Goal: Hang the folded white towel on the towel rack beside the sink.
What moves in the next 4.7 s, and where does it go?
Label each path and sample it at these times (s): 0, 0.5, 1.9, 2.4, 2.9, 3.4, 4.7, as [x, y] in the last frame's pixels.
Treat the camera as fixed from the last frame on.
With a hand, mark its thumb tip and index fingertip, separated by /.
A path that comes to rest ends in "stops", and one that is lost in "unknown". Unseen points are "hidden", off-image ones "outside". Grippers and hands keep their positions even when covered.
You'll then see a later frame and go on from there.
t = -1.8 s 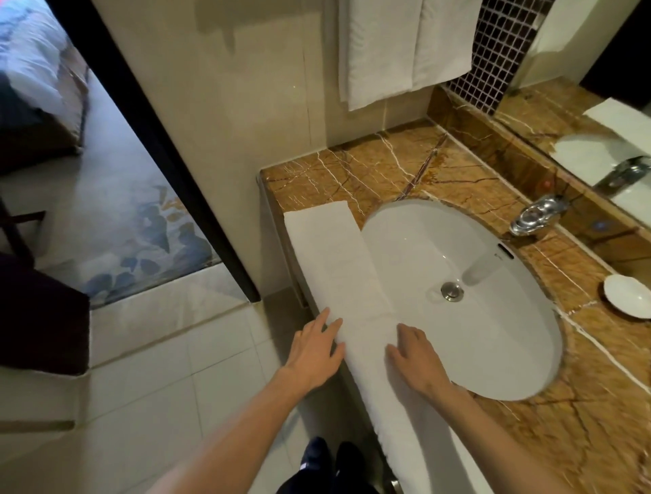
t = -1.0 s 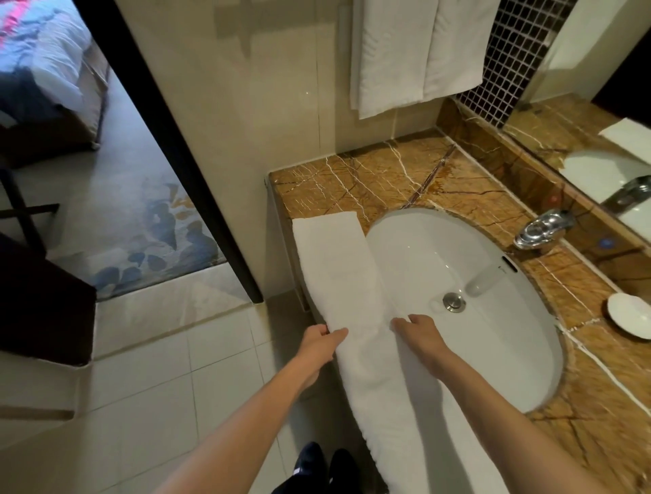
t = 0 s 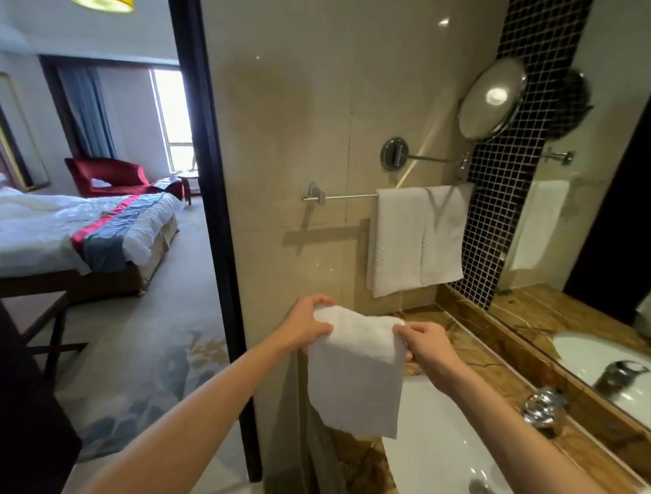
folded white towel: [357, 369] [348, 302] [338, 153] [357, 201] [349, 222] [349, 225] [346, 229]
left hand: [331, 327]/[332, 302] [316, 228]/[323, 210] [323, 121]/[322, 87] [331, 169]/[336, 156] [335, 183]/[340, 176] [347, 188]/[339, 190] [339, 249]/[339, 249]
right hand: [394, 327]/[397, 345] [392, 230]/[389, 244] [373, 103]/[364, 106] [379, 161]/[380, 166] [380, 183]/[379, 183] [360, 187]/[359, 184] [351, 192]/[351, 192]

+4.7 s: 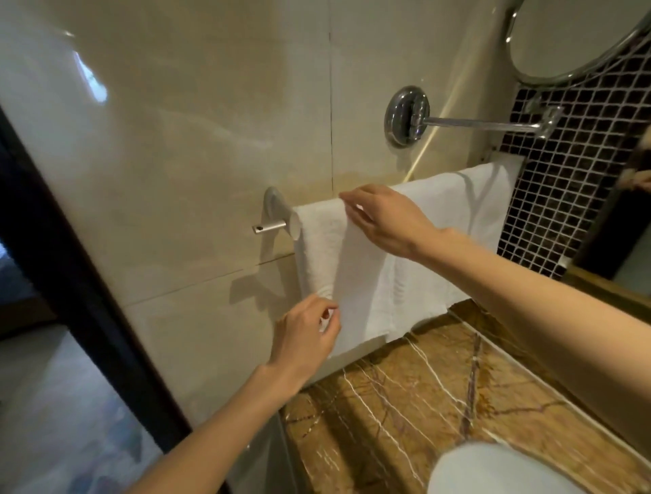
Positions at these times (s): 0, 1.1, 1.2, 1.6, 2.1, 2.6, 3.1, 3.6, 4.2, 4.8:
left hand: [337, 313]/[337, 312] [326, 355]/[324, 351] [320, 355]/[319, 352] [322, 362]/[319, 365] [319, 362]/[314, 355] [321, 367]/[317, 365] [320, 365]/[320, 358] [320, 364]/[320, 357] [319, 366]/[320, 362] [319, 371]/[322, 366]
right hand: [348, 208]/[345, 204] [322, 203]/[318, 197] [320, 205]/[316, 198] [324, 209]/[320, 202] [326, 217]/[325, 202] [334, 215]/[325, 199] [334, 213]/[323, 201] [333, 214]/[323, 197] [334, 216]/[324, 196] [384, 323]/[395, 304]

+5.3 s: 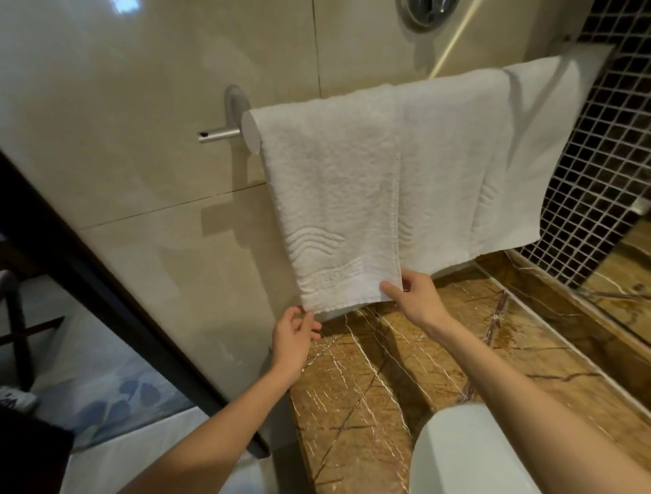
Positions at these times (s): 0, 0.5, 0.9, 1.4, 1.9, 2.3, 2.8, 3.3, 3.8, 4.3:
left hand: [310, 312]/[307, 309] [400, 288]/[378, 288] [380, 292]/[377, 313] [363, 295]/[362, 298] [391, 296]/[388, 288] [378, 283]/[366, 302] [383, 288]/[381, 294] [375, 289]/[379, 291] [318, 316]/[325, 316] [316, 310]/[329, 311]
right hand: [382, 283]/[378, 276] [385, 307]/[381, 309] [383, 302]/[380, 307] [403, 307]/[404, 307] [395, 302]/[398, 289] [385, 306]/[382, 307] [393, 306]/[390, 299] [386, 307]/[385, 299] [394, 303]/[388, 298] [402, 303]/[397, 299]

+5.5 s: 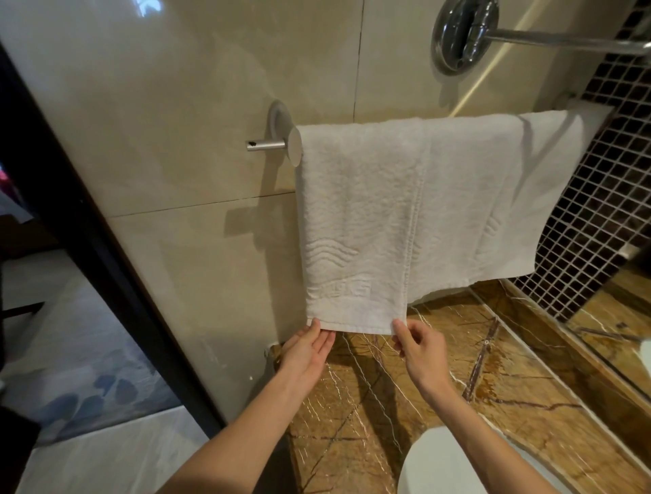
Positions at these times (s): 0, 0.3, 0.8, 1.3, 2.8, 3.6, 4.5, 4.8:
folded white towel: [358, 226] [369, 229] [381, 226] [385, 225] [369, 235] [352, 241] stops
left hand: [324, 324]/[319, 322] [317, 321]/[311, 315] [319, 308]/[317, 310] [322, 311]/[319, 310] [316, 318]/[308, 296] [272, 81]/[280, 82] [419, 142]/[409, 133] [437, 140]/[421, 137]
right hand: [395, 322]/[392, 341] [397, 319]/[395, 339] [390, 311]/[391, 331] [407, 288]/[405, 283] [326, 135]/[330, 126] [382, 141]/[377, 142] [474, 152]/[459, 108] [494, 162]/[479, 109]

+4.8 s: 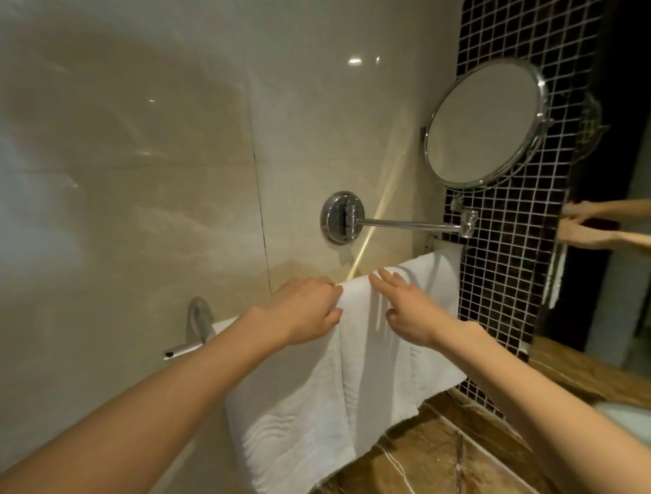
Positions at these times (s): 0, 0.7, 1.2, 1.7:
left hand: [342, 305]/[329, 304] [409, 290]/[407, 269] [395, 285]/[386, 275] [354, 295]/[337, 287]
right hand: [393, 308]/[370, 268] [431, 291]/[419, 253] [423, 289]/[405, 256] [389, 302]/[361, 267]

